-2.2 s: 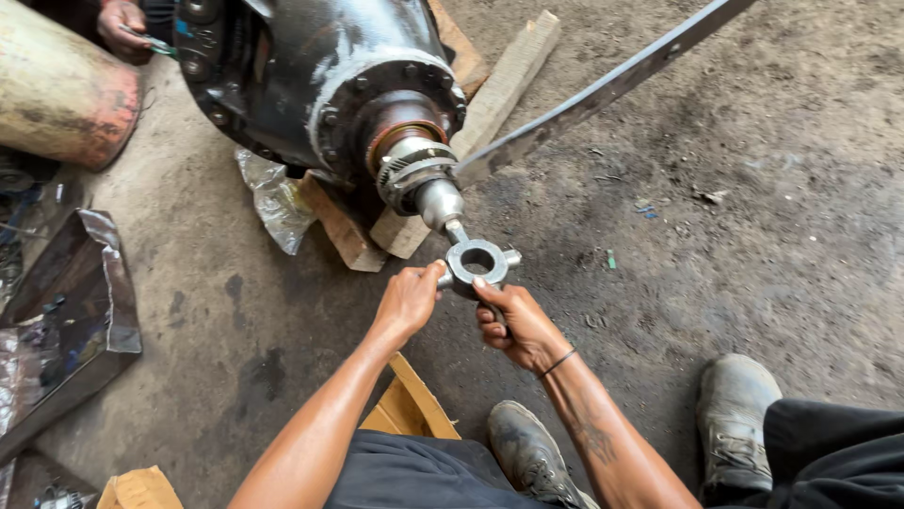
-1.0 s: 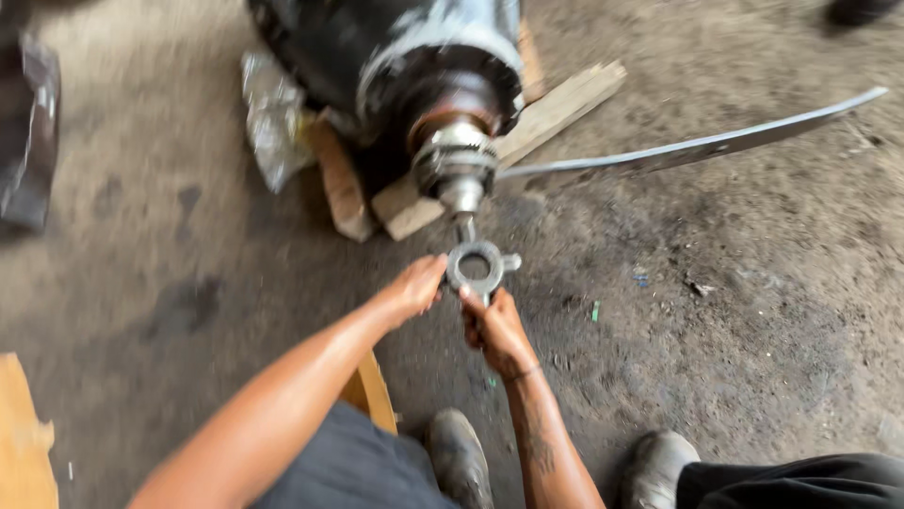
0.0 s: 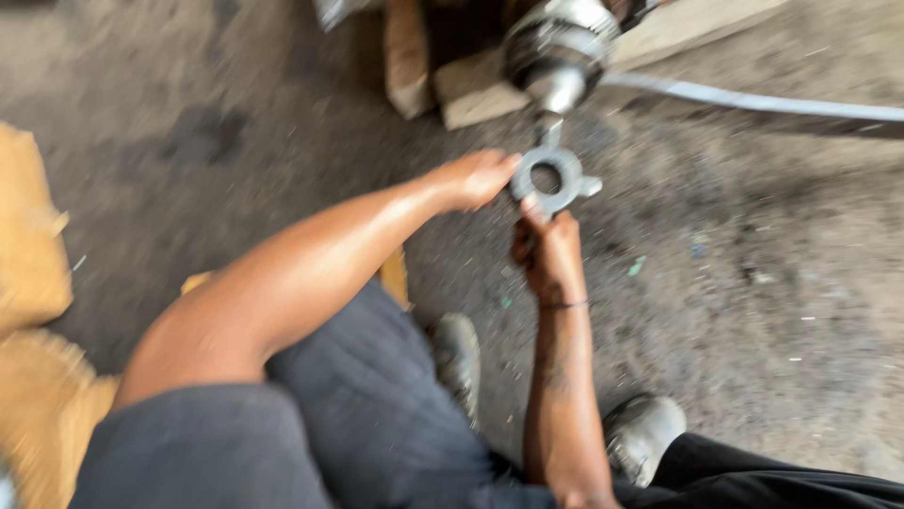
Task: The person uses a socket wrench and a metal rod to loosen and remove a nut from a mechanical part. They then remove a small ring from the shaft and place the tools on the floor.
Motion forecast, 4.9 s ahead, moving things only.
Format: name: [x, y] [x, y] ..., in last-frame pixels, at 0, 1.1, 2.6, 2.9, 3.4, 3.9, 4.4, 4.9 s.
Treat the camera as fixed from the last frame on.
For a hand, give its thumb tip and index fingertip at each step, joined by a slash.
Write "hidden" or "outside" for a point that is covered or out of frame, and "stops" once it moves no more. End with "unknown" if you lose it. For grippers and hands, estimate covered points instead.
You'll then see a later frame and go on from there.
cross-shaped metal socket wrench: [547, 180] [541, 182] [549, 185] [554, 183] [564, 186] [550, 180] [530, 178] [550, 182]
left hand: [520, 153]/[505, 182] [379, 330]/[330, 329] [345, 369]/[324, 357] [344, 343]/[327, 333] [482, 205]/[462, 183] [464, 199]/[435, 179] [453, 193]/[450, 133] [492, 195]/[487, 185]
right hand: [530, 194]/[529, 208] [523, 199]/[525, 209] [537, 204]/[532, 210] [545, 204]/[539, 207] [561, 206]/[552, 212] [539, 199]/[540, 202] [514, 194]/[518, 198] [539, 201]/[538, 204]

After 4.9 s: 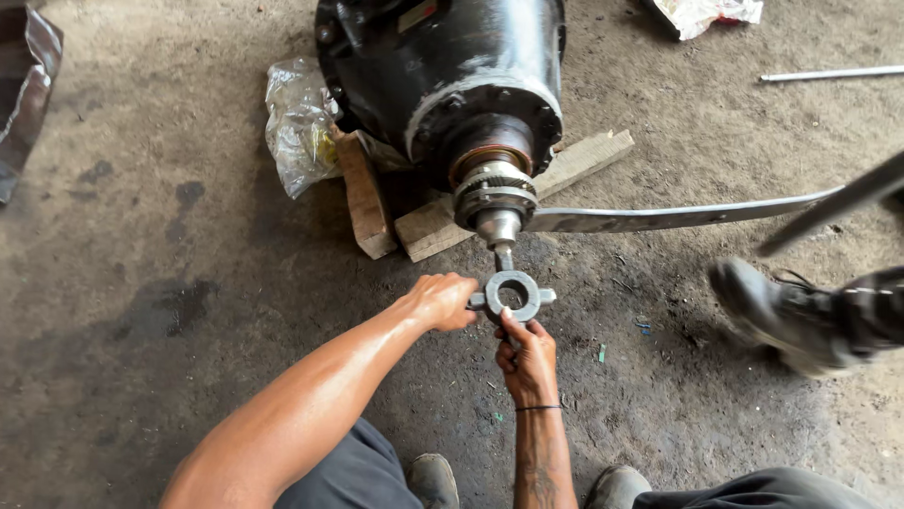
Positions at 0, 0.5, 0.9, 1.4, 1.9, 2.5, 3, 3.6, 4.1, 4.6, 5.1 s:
cross-shaped metal socket wrench: [511, 296] [520, 294] [513, 296] [514, 292] [506, 292] [509, 293] [510, 292] [511, 293] [510, 295] [485, 295] [486, 295]
left hand: [464, 316]/[457, 308] [488, 316]/[470, 307] [479, 317]/[459, 308] [486, 314]/[464, 304] [479, 314]/[465, 304] [484, 315]/[464, 307] [504, 285]/[468, 315] [499, 284]/[464, 314] [504, 283]/[462, 303] [472, 284]/[431, 308] [476, 281]/[434, 302]
right hand: [507, 314]/[506, 315] [557, 325]/[527, 316] [542, 320]/[518, 316] [548, 306]/[521, 308] [540, 306]/[513, 310] [543, 308]/[515, 310] [543, 308]/[515, 311] [543, 310]/[515, 311] [540, 311]/[510, 316] [516, 315]/[487, 316] [513, 315]/[485, 314]

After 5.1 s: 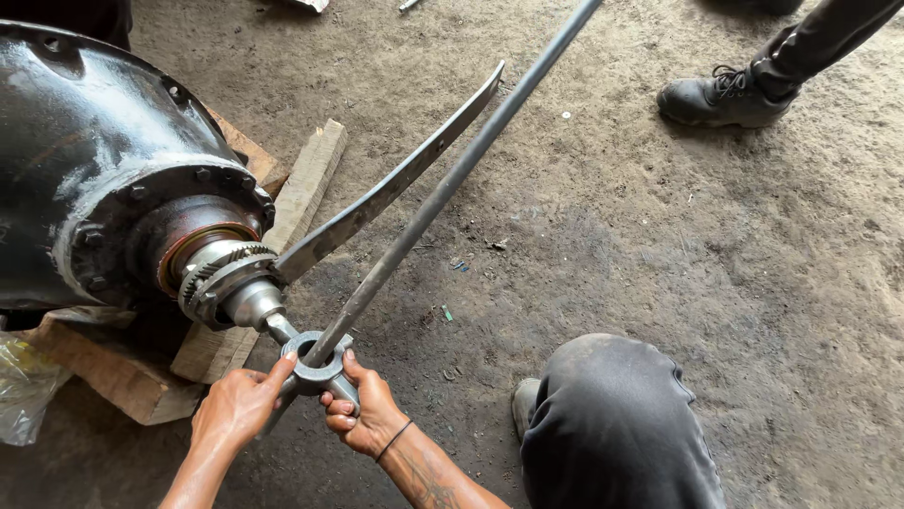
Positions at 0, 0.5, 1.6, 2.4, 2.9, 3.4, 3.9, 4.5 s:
cross-shaped metal socket wrench: [314, 358] [311, 367] [336, 352] [328, 349] [331, 345] [336, 340] stops
left hand: [292, 357]/[272, 406] [298, 351]/[268, 375] [316, 339]/[308, 375] [288, 350]/[317, 387] [307, 342]/[322, 386] [322, 389]/[310, 378] [320, 386]/[310, 388] [325, 381]/[311, 390]
right hand: [352, 351]/[327, 373] [349, 356]/[324, 378] [364, 345]/[352, 367] [336, 361]/[338, 373] [350, 340]/[345, 357] [388, 322]/[356, 354] stops

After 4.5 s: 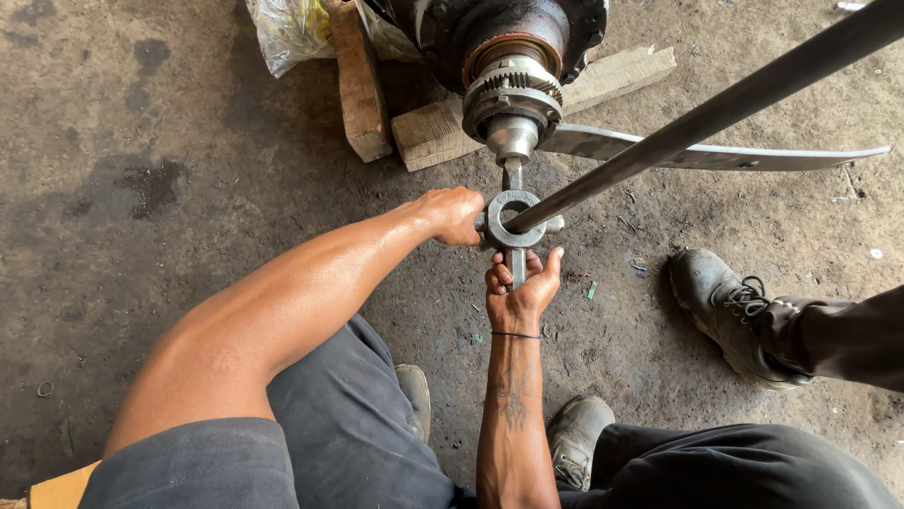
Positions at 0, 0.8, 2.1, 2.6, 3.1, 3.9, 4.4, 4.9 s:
cross-shaped metal socket wrench: [516, 219] [514, 218] [510, 217] [510, 217] [515, 227] [495, 225] [494, 227] [506, 223]
left hand: [471, 239]/[456, 234] [467, 236]/[458, 229] [474, 238]/[465, 212] [485, 230]/[470, 218] [510, 210]/[484, 225] [456, 214]/[457, 232] [455, 217]/[458, 234] [472, 212]/[472, 236]
right hand: [565, 250]/[515, 243] [564, 249]/[516, 239] [553, 249]/[502, 239] [544, 245]/[505, 245] [537, 243]/[516, 241] [488, 243]/[511, 238] [487, 243]/[511, 236] [523, 232]/[515, 235]

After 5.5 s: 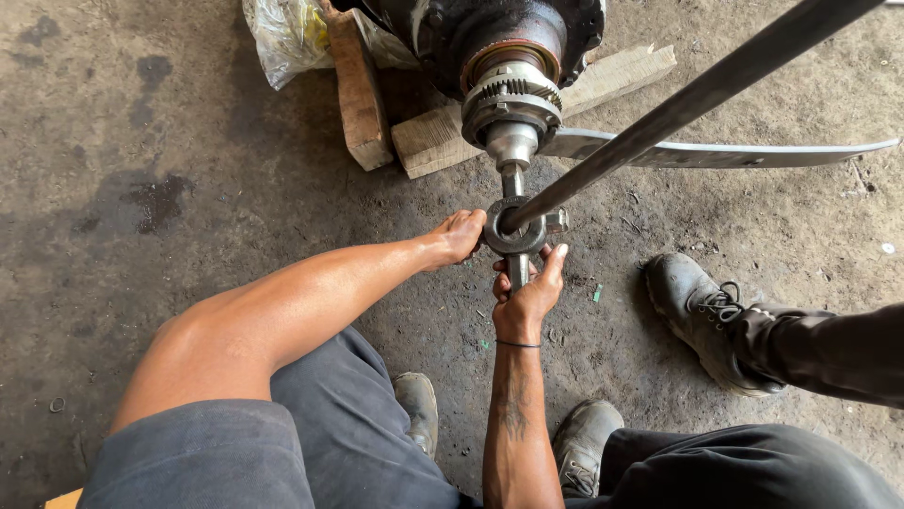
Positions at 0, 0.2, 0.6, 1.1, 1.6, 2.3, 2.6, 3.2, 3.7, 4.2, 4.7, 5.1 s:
left hand: [477, 213]/[473, 240] [478, 213]/[473, 239] [479, 210]/[469, 236] [481, 207]/[475, 231] [483, 209]/[478, 237] [490, 194]/[475, 238] [499, 196]/[471, 234] [500, 196]/[465, 233] [515, 200]/[484, 214] [518, 205]/[490, 204] [500, 205]/[470, 232] [464, 208]/[459, 232]
right hand: [569, 248]/[534, 239] [568, 248]/[533, 238] [568, 247]/[532, 239] [571, 246]/[534, 238] [574, 247]/[534, 241] [569, 249]/[521, 244] [564, 250]/[516, 244] [555, 250]/[510, 244] [550, 248]/[504, 246] [549, 246]/[506, 248] [526, 247]/[503, 260] [503, 244]/[503, 248]

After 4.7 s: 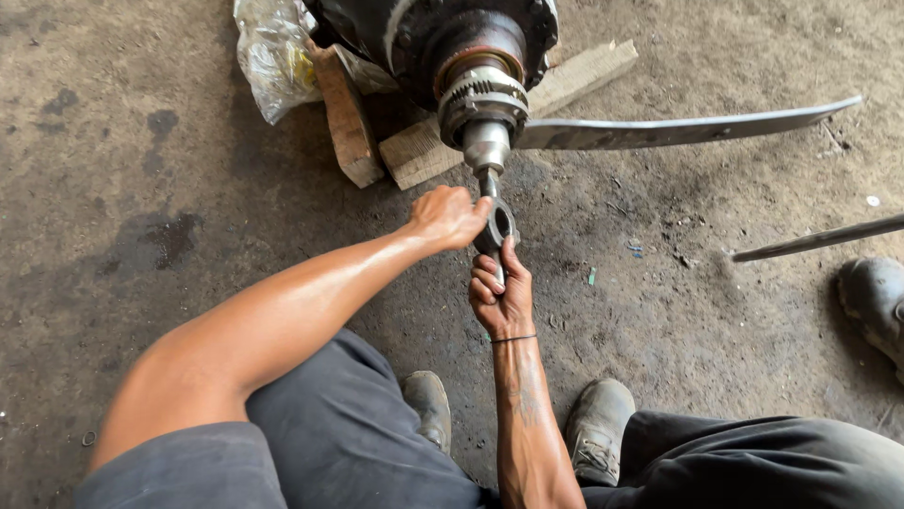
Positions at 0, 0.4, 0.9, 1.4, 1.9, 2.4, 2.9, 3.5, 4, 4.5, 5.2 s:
left hand: [485, 201]/[460, 230] [453, 210]/[451, 233] [465, 200]/[458, 236] [463, 200]/[457, 233] [464, 196]/[455, 234] [464, 197]/[455, 233] [465, 196]/[456, 235] [469, 195]/[458, 233] [470, 195]/[458, 233] [474, 191]/[460, 226] [506, 191]/[477, 208]
right hand: [515, 237]/[494, 251] [491, 234]/[492, 239] [509, 227]/[503, 233] [537, 232]/[505, 234] [537, 233]/[504, 235] [538, 233]/[504, 237] [541, 233]/[502, 237] stops

